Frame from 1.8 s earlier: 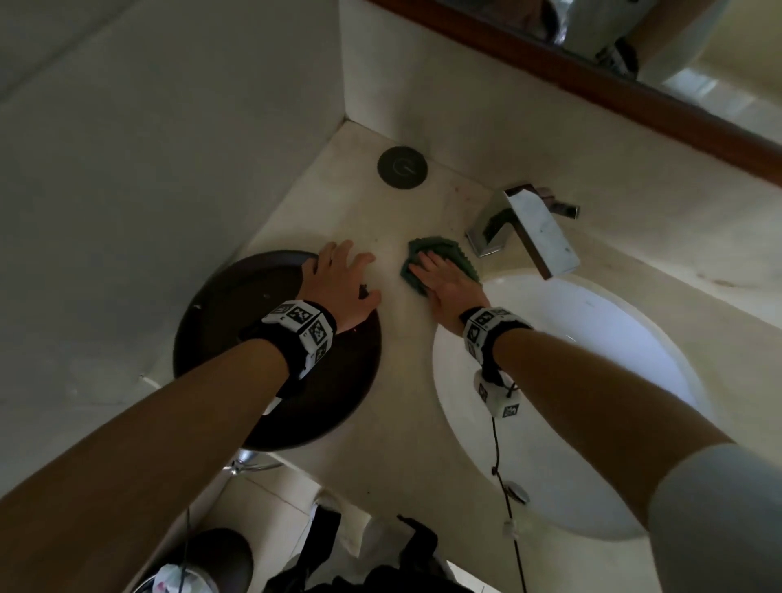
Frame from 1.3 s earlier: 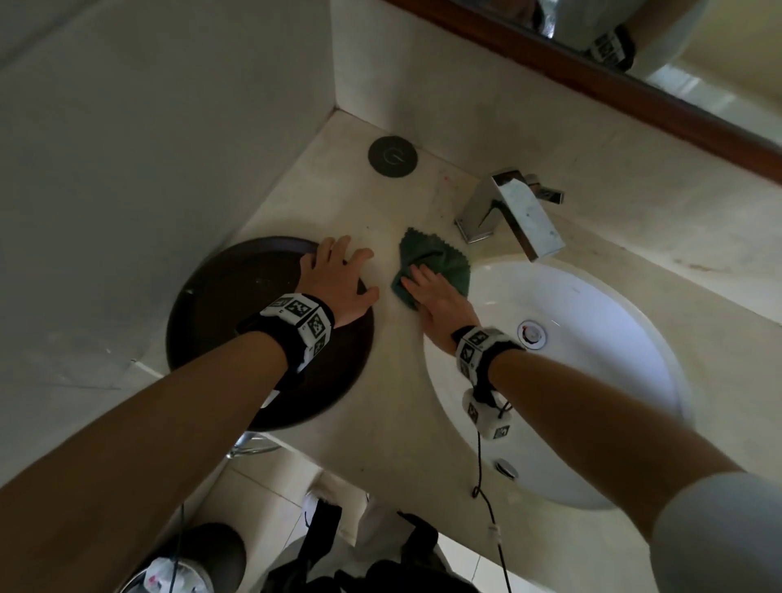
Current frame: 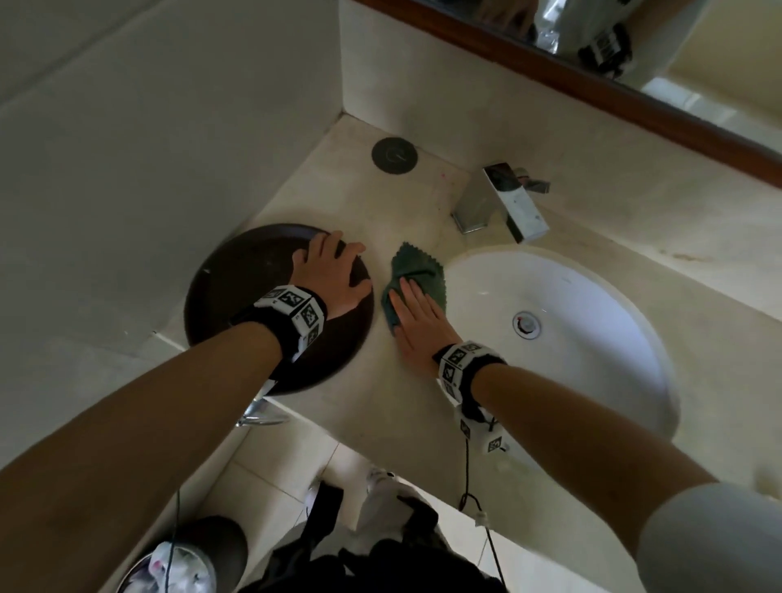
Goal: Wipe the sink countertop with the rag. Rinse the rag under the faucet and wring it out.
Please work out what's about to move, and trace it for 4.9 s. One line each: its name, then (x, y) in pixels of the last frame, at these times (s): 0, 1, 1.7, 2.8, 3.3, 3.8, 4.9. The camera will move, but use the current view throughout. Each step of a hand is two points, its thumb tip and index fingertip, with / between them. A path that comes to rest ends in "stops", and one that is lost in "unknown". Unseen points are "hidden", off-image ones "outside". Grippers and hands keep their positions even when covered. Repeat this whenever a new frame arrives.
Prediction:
green rag: (415, 281) (428, 391) (539, 334) (510, 282) (498, 274) (511, 277) (521, 288)
left hand: (368, 281)/(360, 246) (365, 346)/(366, 300) (507, 298)/(494, 255) (520, 277)/(505, 269) (507, 270)/(493, 264) (514, 265)/(504, 253) (509, 259)/(502, 271)
right hand: (397, 325)/(394, 289) (438, 397)/(430, 376) (550, 297)/(544, 291) (544, 200)/(540, 214) (541, 189)/(533, 197) (519, 236)/(517, 254) (515, 278)/(521, 266)

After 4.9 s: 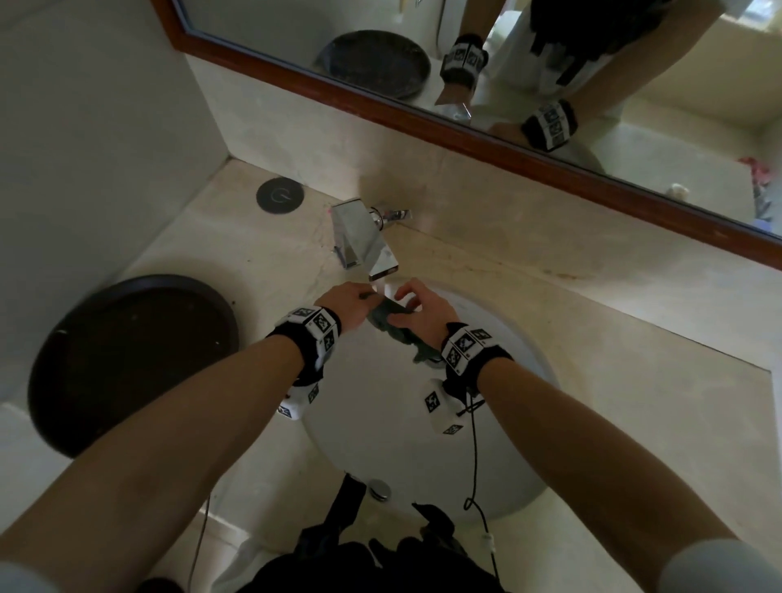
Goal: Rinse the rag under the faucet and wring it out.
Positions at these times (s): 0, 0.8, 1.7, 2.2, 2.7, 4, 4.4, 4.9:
green rag: (397, 323) (373, 327) (420, 305) (397, 323) (340, 325) (405, 318) (348, 316) (355, 313)
left hand: (382, 293)/(379, 307) (356, 289)/(352, 303) (387, 293)/(382, 304) (366, 287)/(372, 300) (284, 275)/(291, 291) (351, 272)/(358, 276) (280, 275)/(288, 285) (281, 268)/(291, 276)
right hand: (388, 313)/(397, 300) (370, 282)/(378, 303) (452, 270)/(446, 278) (434, 277)/(429, 288) (366, 289)/(369, 303) (442, 294)/(443, 290) (407, 280)/(402, 283) (416, 265)/(408, 274)

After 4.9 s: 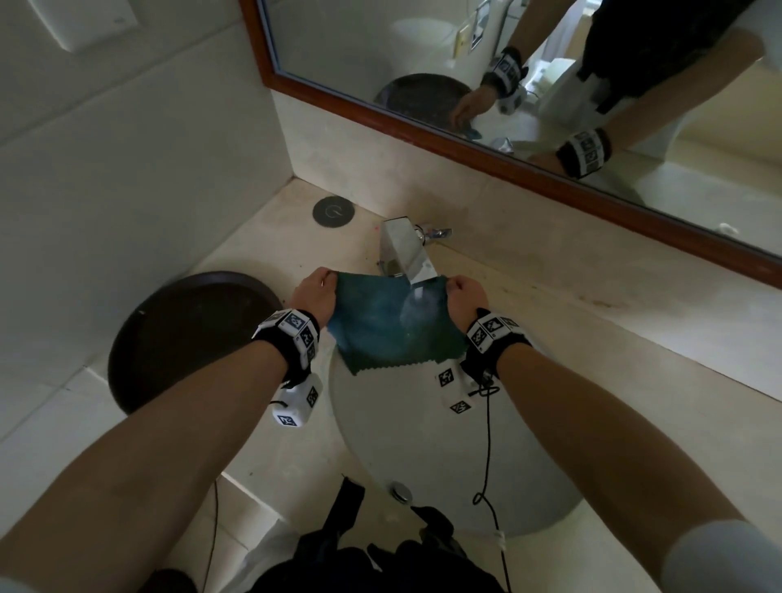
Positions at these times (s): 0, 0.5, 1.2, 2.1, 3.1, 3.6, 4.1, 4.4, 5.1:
green rag: (391, 320) (457, 324) (371, 326) (421, 349) (393, 334) (399, 336) (433, 343) (446, 342) (454, 335)
left hand: (329, 273)/(336, 282) (402, 279)/(405, 283) (313, 283)/(321, 291) (434, 337)/(430, 318) (392, 313)/(397, 309) (389, 322)/(406, 315) (418, 324)/(430, 316) (453, 318)/(458, 309) (459, 364)/(459, 349)
right hand: (451, 280)/(443, 289) (522, 295)/(515, 310) (426, 290)/(417, 301) (440, 308)/(430, 314) (449, 234)/(441, 236) (448, 316)/(443, 302) (460, 319)/(454, 319) (461, 326)/(457, 309) (479, 319)/(467, 311)

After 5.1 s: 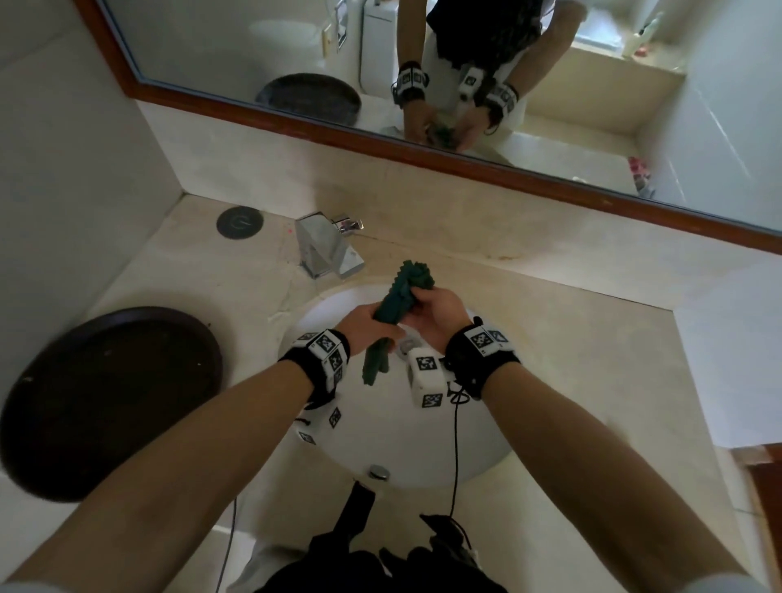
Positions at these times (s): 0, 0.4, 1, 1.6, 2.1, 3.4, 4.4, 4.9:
green rag: (393, 312) (414, 314) (392, 328) (402, 335) (397, 315) (385, 326) (387, 335) (266, 339)
left hand: (404, 337)/(401, 324) (411, 328)/(413, 323) (399, 298)/(393, 327) (406, 335)/(394, 339) (391, 297)/(395, 316) (386, 310)/(380, 343) (365, 312)/(339, 337) (237, 347)/(229, 337)
right hand: (412, 292)/(399, 288) (440, 303)/(430, 314) (414, 292)/(401, 324) (401, 319)/(411, 333) (413, 299)/(408, 289) (395, 304)/(406, 318) (375, 315)/(382, 339) (280, 332)/(270, 328)

